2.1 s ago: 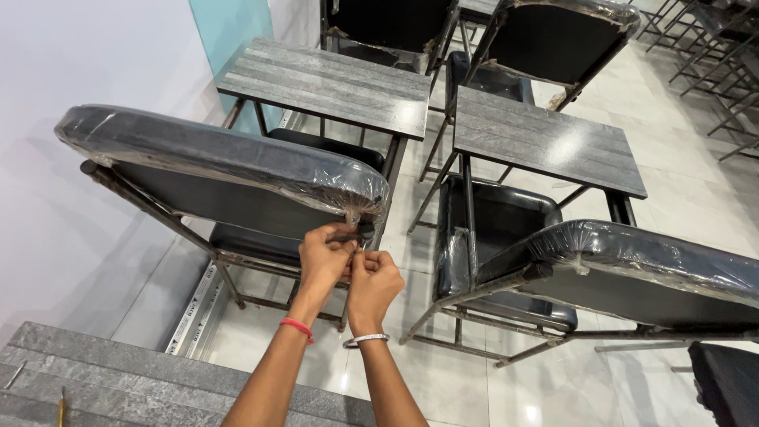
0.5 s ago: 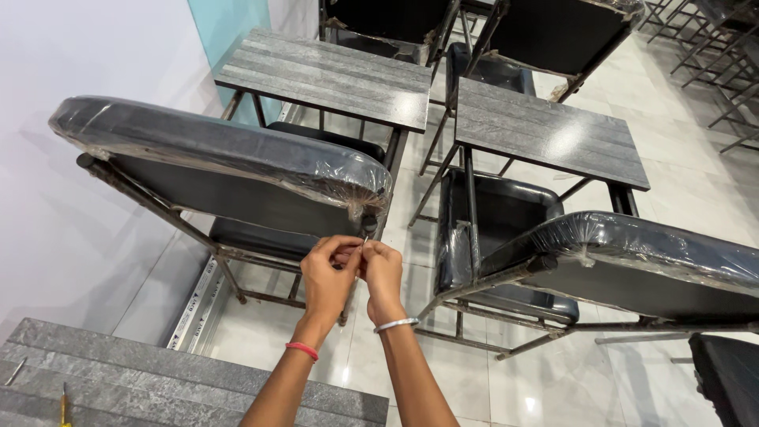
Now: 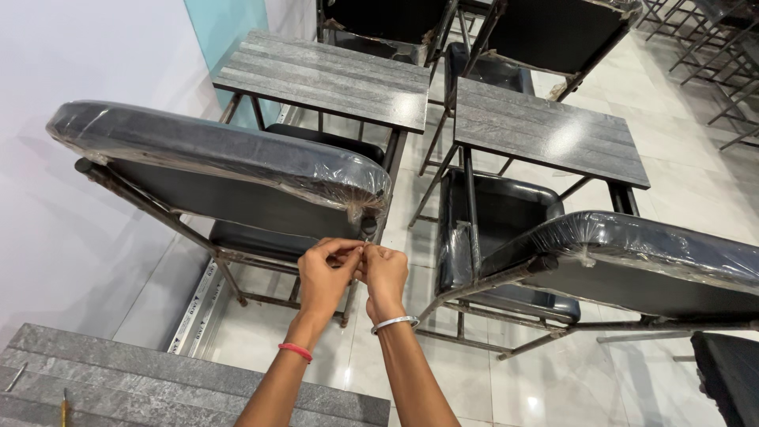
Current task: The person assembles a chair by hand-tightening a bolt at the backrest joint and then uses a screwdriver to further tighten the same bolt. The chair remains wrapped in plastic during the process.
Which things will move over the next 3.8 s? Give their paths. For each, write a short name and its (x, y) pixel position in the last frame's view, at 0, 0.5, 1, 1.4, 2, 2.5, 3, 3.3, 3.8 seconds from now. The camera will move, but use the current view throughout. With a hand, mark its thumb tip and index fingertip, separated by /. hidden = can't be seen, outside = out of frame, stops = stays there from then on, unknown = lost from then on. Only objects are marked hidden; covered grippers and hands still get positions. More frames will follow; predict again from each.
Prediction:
small silver bolt: (365, 244) (359, 240) (363, 243) (360, 238) hidden hidden hidden (355, 238) (334, 250)
left hand: (359, 250)/(361, 242) (354, 235)/(354, 224) (355, 233)/(354, 221) (355, 234)/(351, 219) (385, 210)/(365, 212) (384, 202)/(379, 208) (371, 205)/(361, 206) (365, 209)/(359, 218) (341, 226)/(335, 230)
right hand: (368, 243)/(356, 249) (365, 241)/(355, 246) (364, 245)/(357, 247) (359, 240)/(351, 245) (370, 240)/(364, 241) (371, 230)/(370, 232) (357, 237)/(358, 240) (355, 243)/(350, 244) (334, 257)/(339, 249)

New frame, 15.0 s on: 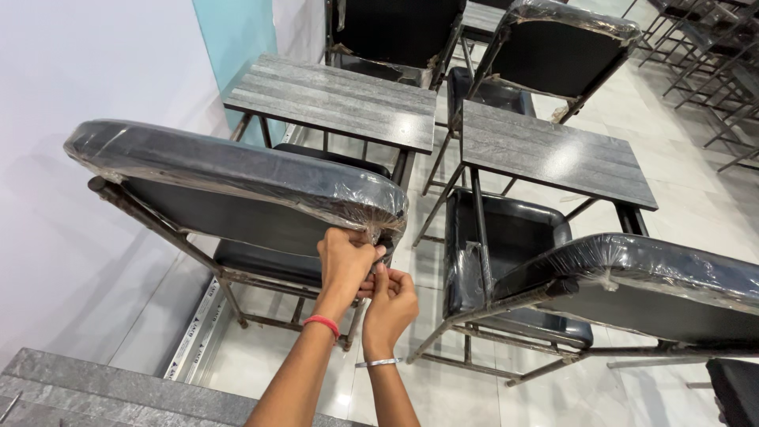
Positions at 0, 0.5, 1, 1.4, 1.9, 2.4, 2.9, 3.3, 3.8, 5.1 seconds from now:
right hand: (382, 264)/(376, 273) (386, 269)/(378, 272) (387, 265)/(374, 274) (380, 267)/(379, 273) (388, 265)/(376, 275) (375, 269)/(376, 280) (379, 262)/(371, 281) (371, 274)/(376, 284) (383, 260)/(368, 277) (376, 267)/(375, 279)

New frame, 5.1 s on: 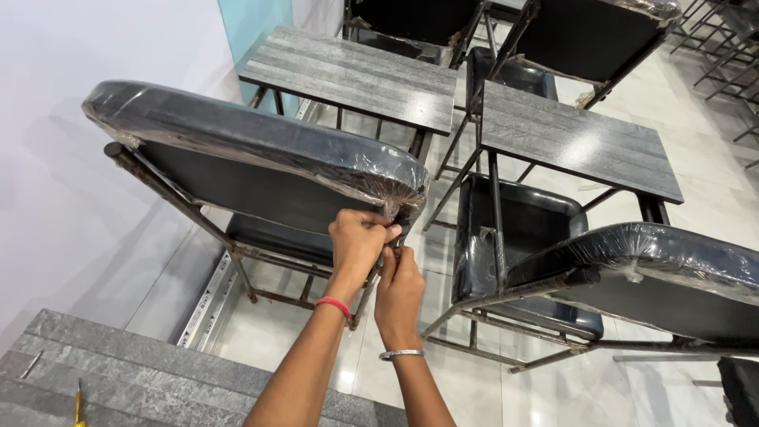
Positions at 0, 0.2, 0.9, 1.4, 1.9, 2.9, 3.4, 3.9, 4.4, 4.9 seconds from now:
yellow screwdriver: (79, 409) (79, 409) (79, 409) (79, 409) (79, 409) (79, 409) outside (165, 418) (382, 331) (387, 327)
left hand: (393, 226)/(387, 223) (393, 226)/(387, 222) (390, 225)/(384, 222) (391, 226)/(386, 222) (395, 228)/(388, 225) (358, 238)/(356, 230) (83, 425)/outside (201, 401)/(201, 392) (379, 345)/(369, 317) (383, 334)/(377, 312)
right hand: (390, 249)/(388, 261) (388, 246)/(394, 258) (393, 250)/(390, 260) (388, 245)/(389, 255) (397, 249)/(389, 263) (397, 244)/(401, 255) (302, 352)/(293, 372) (288, 382)/(285, 383) (378, 303)/(384, 311) (381, 295)/(381, 305)

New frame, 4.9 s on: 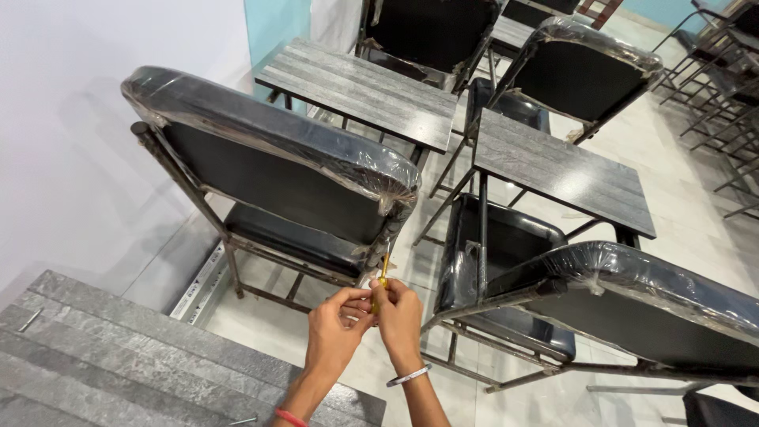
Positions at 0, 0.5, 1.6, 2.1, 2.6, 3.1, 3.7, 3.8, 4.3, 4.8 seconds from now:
yellow screwdriver: (382, 285) (381, 289) (387, 277) (385, 270) (373, 262) (385, 272) (383, 266) (383, 263) (382, 273) (392, 271)
left hand: (374, 315)/(370, 295) (371, 324)/(369, 294) (357, 297)/(361, 274) (410, 174)/(396, 118) (380, 221)/(387, 139) (373, 219)/(388, 139) (365, 202)/(389, 139) (365, 203)/(390, 139) (366, 210)/(389, 139) (365, 210)/(388, 139)
right hand: (375, 280)/(374, 290) (372, 281)/(373, 287) (377, 277)/(371, 280) (377, 277)/(362, 281) (386, 265)/(371, 270) (376, 276)/(384, 276) (373, 272)/(374, 272) (377, 269)/(373, 271) (391, 269)/(374, 271) (379, 267)/(383, 280)

